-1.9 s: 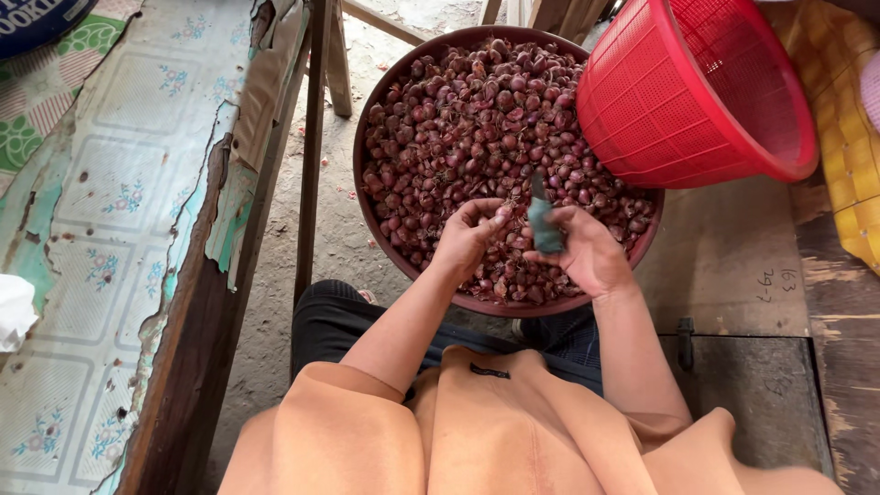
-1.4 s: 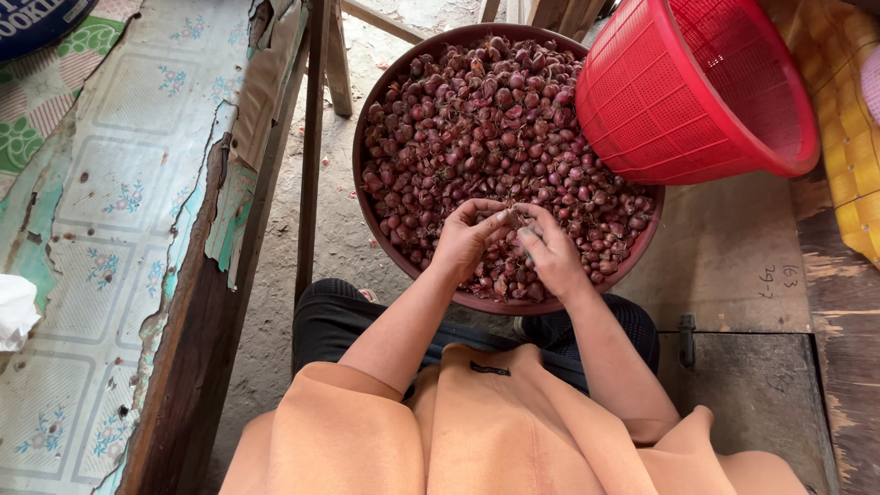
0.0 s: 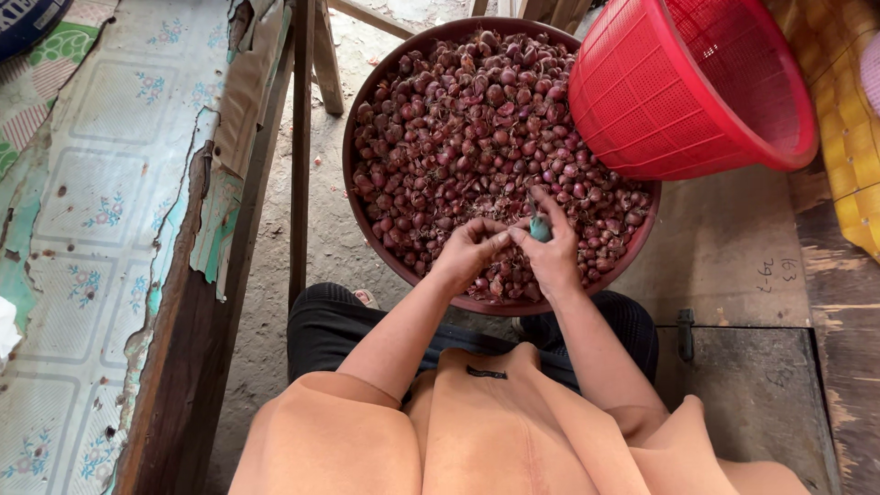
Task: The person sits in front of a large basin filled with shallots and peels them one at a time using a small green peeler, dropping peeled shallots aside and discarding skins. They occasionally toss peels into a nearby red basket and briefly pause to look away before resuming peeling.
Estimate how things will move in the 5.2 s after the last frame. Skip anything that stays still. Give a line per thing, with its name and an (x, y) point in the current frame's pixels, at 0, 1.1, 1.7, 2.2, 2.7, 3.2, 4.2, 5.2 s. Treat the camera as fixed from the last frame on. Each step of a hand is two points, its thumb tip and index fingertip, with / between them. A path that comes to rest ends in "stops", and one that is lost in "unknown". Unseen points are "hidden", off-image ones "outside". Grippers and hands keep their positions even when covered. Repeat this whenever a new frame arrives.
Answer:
small green-handled peeling knife: (539, 224) (524, 239) (516, 233) (514, 233) (532, 235) (518, 247) (541, 231) (470, 246)
small purple shallot: (507, 237) (501, 228) (494, 224) (496, 225) (498, 235) (493, 246) hidden hidden
left hand: (506, 231)/(508, 227) (495, 225)/(495, 221) (492, 224)/(488, 212) (498, 229)/(491, 222) (500, 228)/(503, 228) (501, 235)/(495, 240) (457, 199)/(457, 189) (445, 215)/(437, 215)
right hand: (512, 233)/(533, 189) (508, 241)/(516, 219) (513, 240)/(509, 219) (508, 238)/(505, 222) (505, 241)/(535, 190) (495, 252)/(497, 233) (519, 234)/(522, 219) (462, 258)/(465, 226)

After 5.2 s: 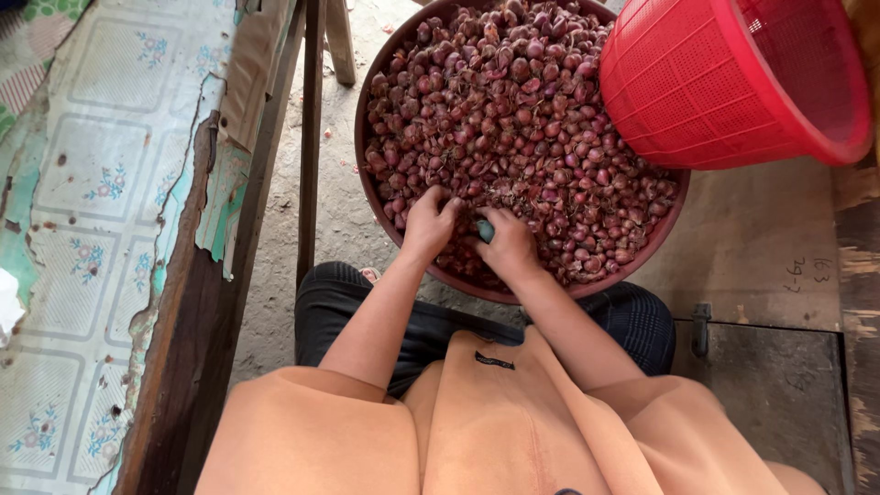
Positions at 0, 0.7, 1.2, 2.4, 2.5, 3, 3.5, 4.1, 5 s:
small green-handled peeling knife: (484, 230) (540, 214) (533, 221) (537, 219) (536, 215) (503, 218) (527, 224) (541, 222) (513, 204)
small purple shallot: hidden hidden (484, 214) (470, 220) (463, 221) (447, 224) (460, 229) (475, 232) hidden
small purple shallot: hidden (512, 217) (513, 208) (503, 217) (496, 216) (482, 218) (495, 234) (507, 229) hidden
left hand: (460, 197)/(452, 196) (511, 216)/(508, 210) (519, 206)/(514, 203) (498, 211)/(498, 216) (490, 210)/(494, 216) (472, 209)/(474, 209) (487, 215)/(490, 220) (510, 232)/(510, 221) (477, 187)/(490, 191)
right hand: (475, 241)/(480, 208) (518, 210)/(518, 208) (531, 226)/(525, 205) (513, 221)/(534, 171) (512, 213)/(525, 172) (502, 218)/(493, 204) (498, 221)/(502, 222) (517, 217)/(518, 220) (487, 207)/(488, 181)

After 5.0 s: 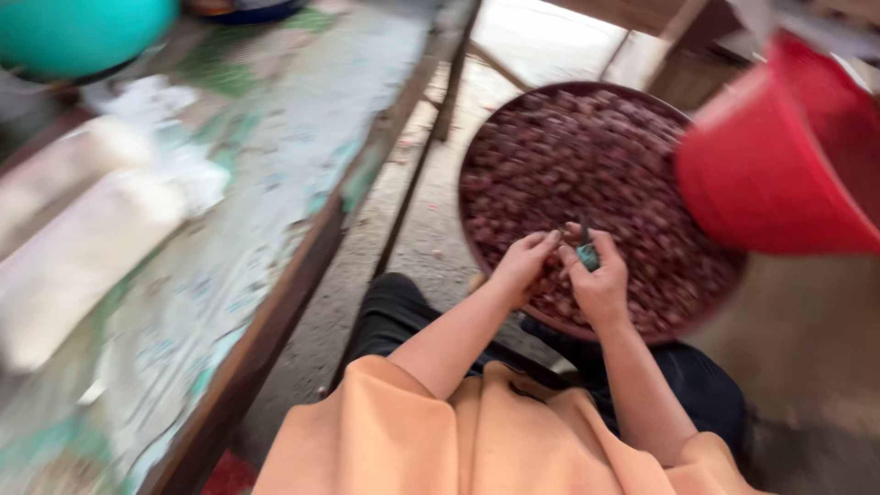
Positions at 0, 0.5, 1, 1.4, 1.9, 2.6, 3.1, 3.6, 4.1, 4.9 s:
small green-handled peeling knife: (587, 250) (354, 120) (205, 104) outside outside (475, 56) (629, 192) (608, 288) (596, 285) (595, 282)
wide red plastic colander: hidden outside outside outside outside outside (371, 56) stops
left hand: (555, 232)/(565, 241) (309, 74)/(322, 94) outside outside outside (369, 15)/(379, 11) (505, 172)/(520, 145) (553, 255)/(559, 250) (570, 274)/(568, 267) (570, 267)/(573, 259)
right hand: (563, 247)/(569, 226) (325, 127)/(318, 90) (178, 137)/(160, 80) outside outside (467, 43)/(460, 14) (613, 184)/(610, 161) (585, 273)/(599, 263) (571, 269)/(574, 264) (579, 273)/(578, 264)

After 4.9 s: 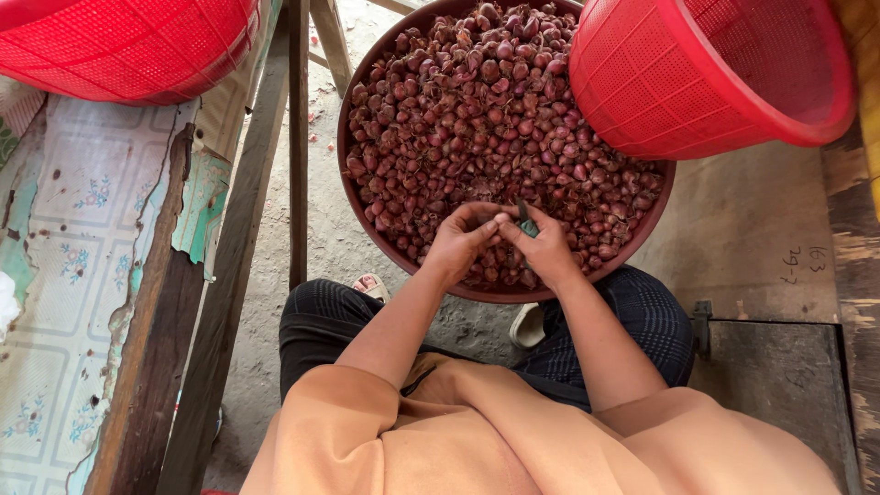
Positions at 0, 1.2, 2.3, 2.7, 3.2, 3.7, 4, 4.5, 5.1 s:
small green-handled peeling knife: (527, 224) (544, 220) (530, 223) (531, 222) (534, 222) (533, 225) (536, 230) (577, 188) (547, 211)
left hand: (495, 217)/(499, 205) (470, 231)/(476, 218) (502, 227)/(503, 218) (491, 221)/(495, 214) (490, 222)/(492, 219) (493, 223)/(496, 220) (506, 220)/(505, 221) (496, 215)/(504, 214) (510, 216)/(511, 213)
right hand: (506, 220)/(505, 209) (524, 214)/(524, 204) (507, 215)/(509, 217) (505, 218)/(506, 211) (510, 224)/(512, 209) (506, 213)/(513, 219) (505, 226)/(515, 224) (557, 184)/(582, 168) (522, 207)/(525, 204)

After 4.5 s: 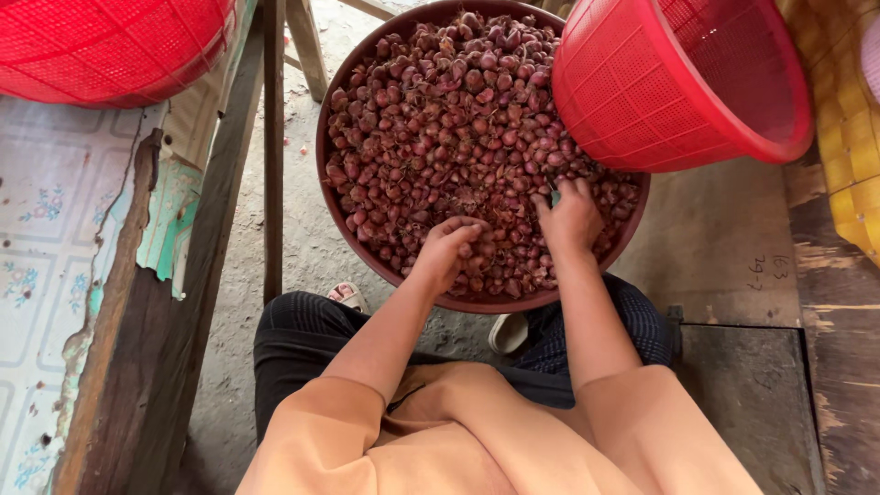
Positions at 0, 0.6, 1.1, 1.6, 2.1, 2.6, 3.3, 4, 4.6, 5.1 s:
small green-handled peeling knife: (554, 197) (526, 220) (504, 231) (575, 192) (559, 195) (514, 220) hidden hidden (529, 223) (478, 190)
small purple shallot: hidden hidden hidden hidden hidden (483, 210) (481, 209) (481, 222) (481, 231) hidden
left hand: (475, 224)/(483, 222) (489, 225)/(490, 222) (486, 227)/(480, 225) (486, 219)/(489, 228) (494, 220)/(497, 221) (483, 208)/(482, 209) (476, 211)/(473, 205) (490, 226)/(489, 218) (479, 217)/(487, 218) (440, 155)/(449, 156)
right hand: (535, 193)/(559, 178) (502, 216)/(504, 213) (496, 224)/(495, 212) (552, 175)/(573, 170) (545, 185)/(566, 173) (488, 216)/(496, 197) (488, 221)/(486, 204) (495, 217)/(494, 208) (504, 220)/(509, 205) (457, 186)/(457, 168)

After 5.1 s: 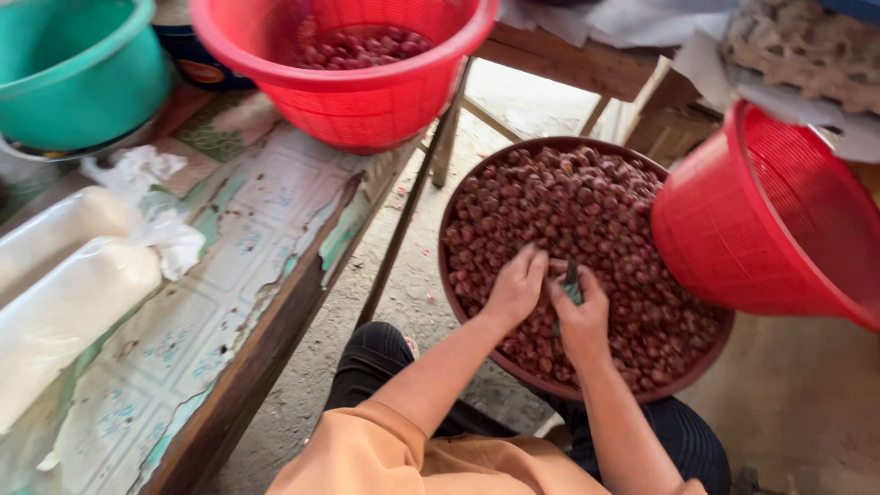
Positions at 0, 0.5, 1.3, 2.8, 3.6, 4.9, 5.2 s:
small green-handled peeling knife: (571, 286) (614, 315) (596, 335) (569, 331) (569, 357) (589, 337) (593, 323)
small purple shallot: hidden hidden (573, 336) (553, 322) (554, 324) (566, 329) (569, 307)
left hand: (545, 249)/(551, 252) (533, 184)/(534, 158) (573, 345)/(571, 326) (557, 326)/(548, 319) (550, 317)/(553, 314) (558, 330)/(561, 335) (573, 319)/(570, 314)
right hand: (553, 277)/(556, 263) (593, 314)/(609, 299) (569, 326)/(580, 310) (564, 327)/(562, 320) (571, 331)/(563, 320) (570, 327)/(580, 321) (576, 314)/(575, 313)

